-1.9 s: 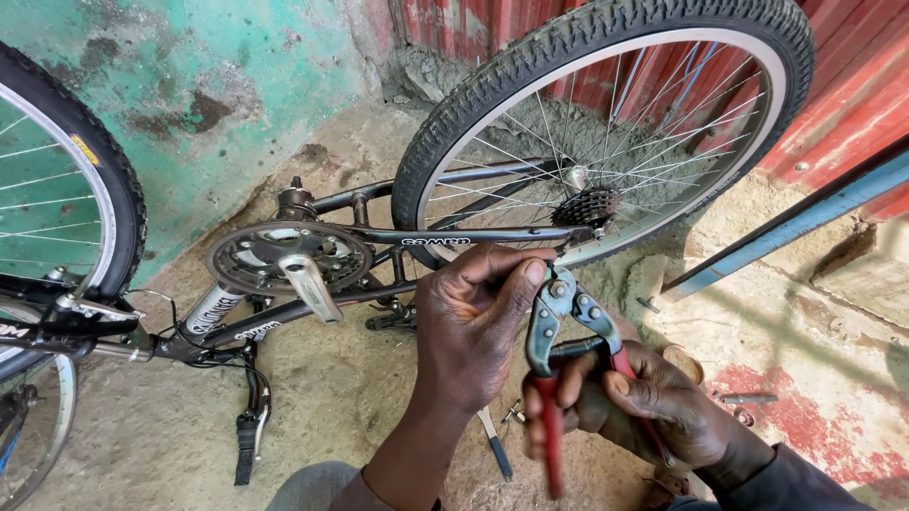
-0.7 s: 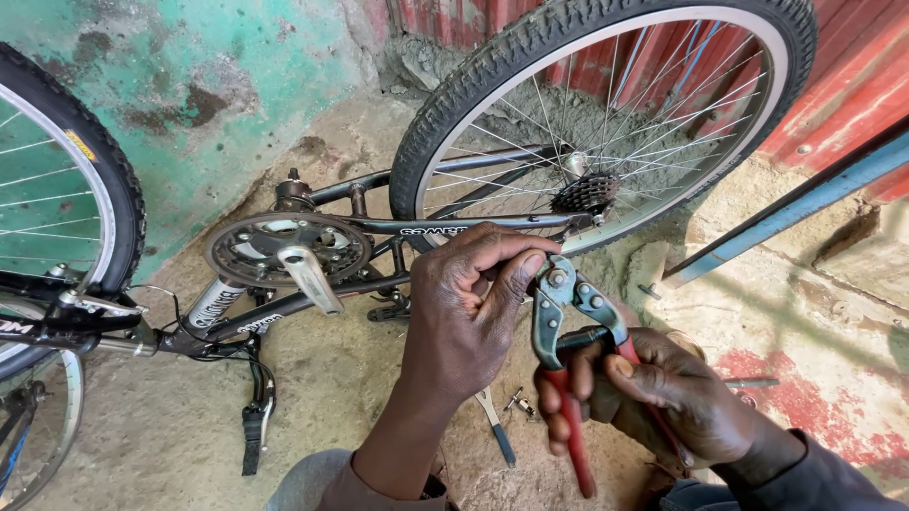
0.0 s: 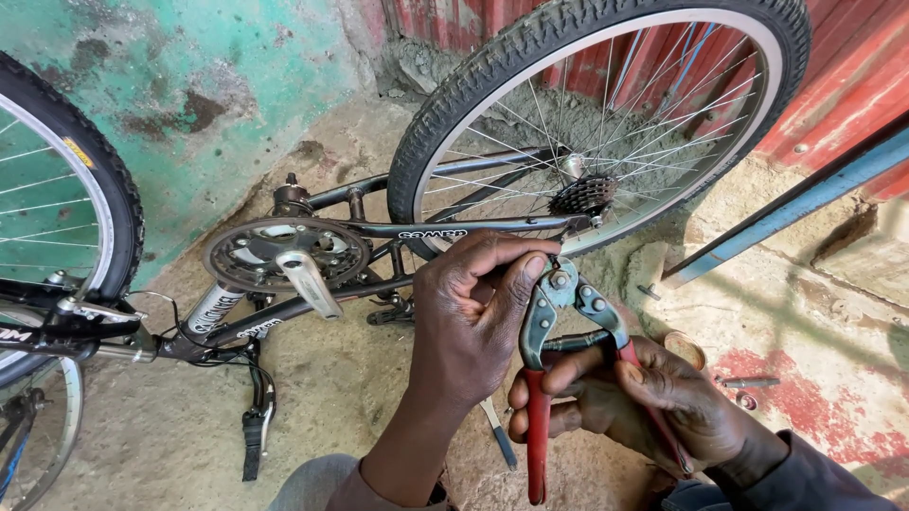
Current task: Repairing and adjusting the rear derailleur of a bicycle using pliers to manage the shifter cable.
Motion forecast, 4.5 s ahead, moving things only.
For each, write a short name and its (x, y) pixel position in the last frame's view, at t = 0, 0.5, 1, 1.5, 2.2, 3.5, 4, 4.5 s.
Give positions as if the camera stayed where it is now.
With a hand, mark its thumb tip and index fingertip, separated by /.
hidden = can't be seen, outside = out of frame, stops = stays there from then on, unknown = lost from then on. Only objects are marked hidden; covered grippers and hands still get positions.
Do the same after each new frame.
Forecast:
red-handled cable cutters: (575, 341) (577, 342) (579, 343) (578, 342) (569, 346) (591, 351) (588, 356) (583, 347)
left hand: (541, 265)/(553, 253) (544, 268)/(560, 256) (544, 266)/(558, 254) (542, 267)/(556, 254) (538, 262)/(546, 247) (554, 275)/(569, 259) (565, 291)/(574, 268) (554, 280)/(557, 268)
right hand: (631, 363)/(554, 392) (625, 357)/(561, 394) (621, 362)/(570, 398) (611, 363)/(592, 413) (603, 384)/(552, 416) (635, 356)/(595, 415) (608, 389)/(556, 406) (637, 382)/(555, 397)

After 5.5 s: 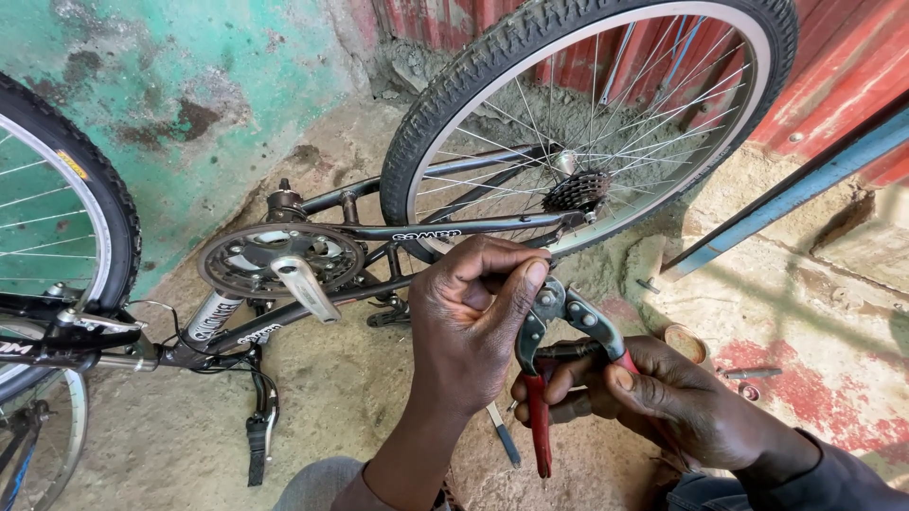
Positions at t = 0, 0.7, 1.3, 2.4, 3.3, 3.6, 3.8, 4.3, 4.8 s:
red-handled cable cutters: (567, 348) (576, 346) (578, 350) (576, 345) (585, 353) (568, 364) (575, 352) stops
left hand: (542, 273)/(545, 267) (541, 277)/(538, 271) (533, 280)/(526, 275) stops
right hand: (614, 372)/(553, 406) (631, 363)/(583, 409) (626, 368)/(599, 416) (624, 362)/(613, 414) (619, 364)/(596, 413) (613, 377)/(599, 435) (622, 364)/(610, 426) (640, 352)/(633, 416) (639, 358)/(615, 417)

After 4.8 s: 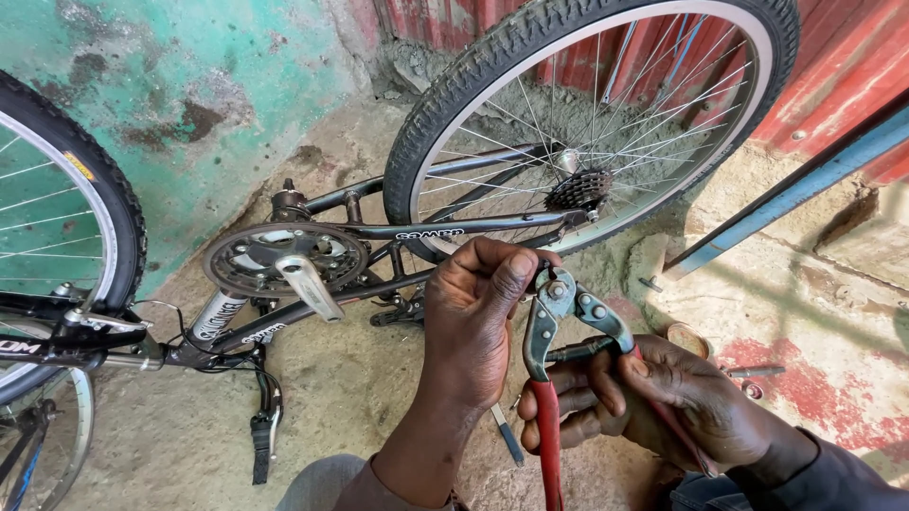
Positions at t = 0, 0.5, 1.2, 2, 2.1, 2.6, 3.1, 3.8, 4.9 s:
red-handled cable cutters: (575, 349) (577, 350) (581, 346) (686, 272) (694, 269) (712, 272) (731, 255) (725, 252) (589, 339)
small metal spring ring: (544, 265) (548, 266) (543, 263) (603, 296) (615, 297) (621, 299) (628, 301) hidden (558, 261)
left hand: (526, 266)/(523, 267) (533, 270)/(524, 267) (527, 268)/(523, 270) (597, 293)/(592, 295) (608, 298)/(600, 299) (633, 307)/(613, 307) (640, 319)/(618, 296) (635, 318)/(637, 304) (539, 264)/(537, 269)
right hand: (636, 353)/(613, 412) (638, 354)/(633, 416) (618, 350)/(555, 382) (615, 315)/(620, 281) (618, 315)/(628, 276) (623, 314)/(642, 267) (654, 307)/(657, 248) (654, 310)/(654, 247) (621, 357)/(558, 348)

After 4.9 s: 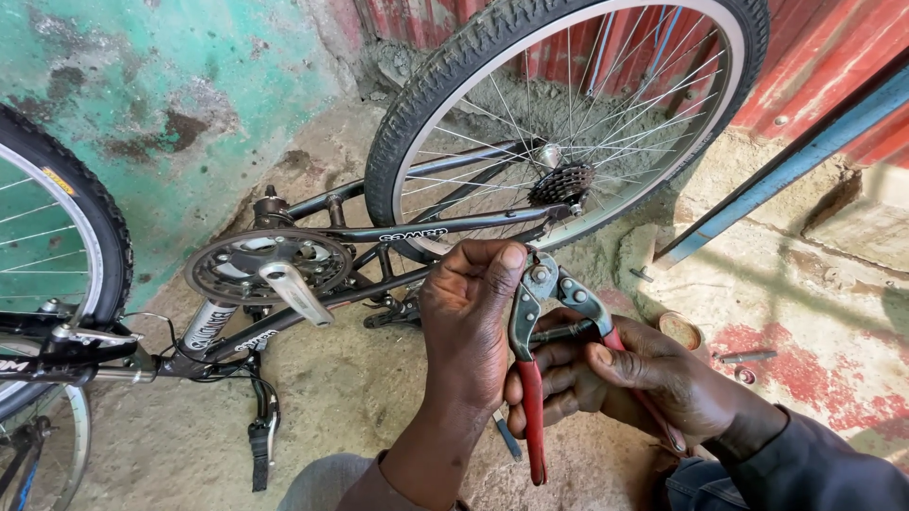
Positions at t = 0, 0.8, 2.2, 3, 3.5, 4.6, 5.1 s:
red-handled cable cutters: (561, 332) (563, 338) (563, 344) (569, 344) (576, 344) (559, 367) (558, 369)
left hand: (513, 259)/(512, 264) (523, 265)/(525, 263) (515, 265)/(515, 264) (525, 274)/(521, 270) (525, 276)/(521, 270) (541, 270)/(536, 268) (524, 257)/(515, 260)
right hand: (592, 349)/(532, 342) (607, 337)/(520, 353) (600, 348)/(528, 366) (609, 344)/(534, 353) (617, 336)/(552, 365) (545, 377)/(563, 349) (587, 369)/(590, 366)

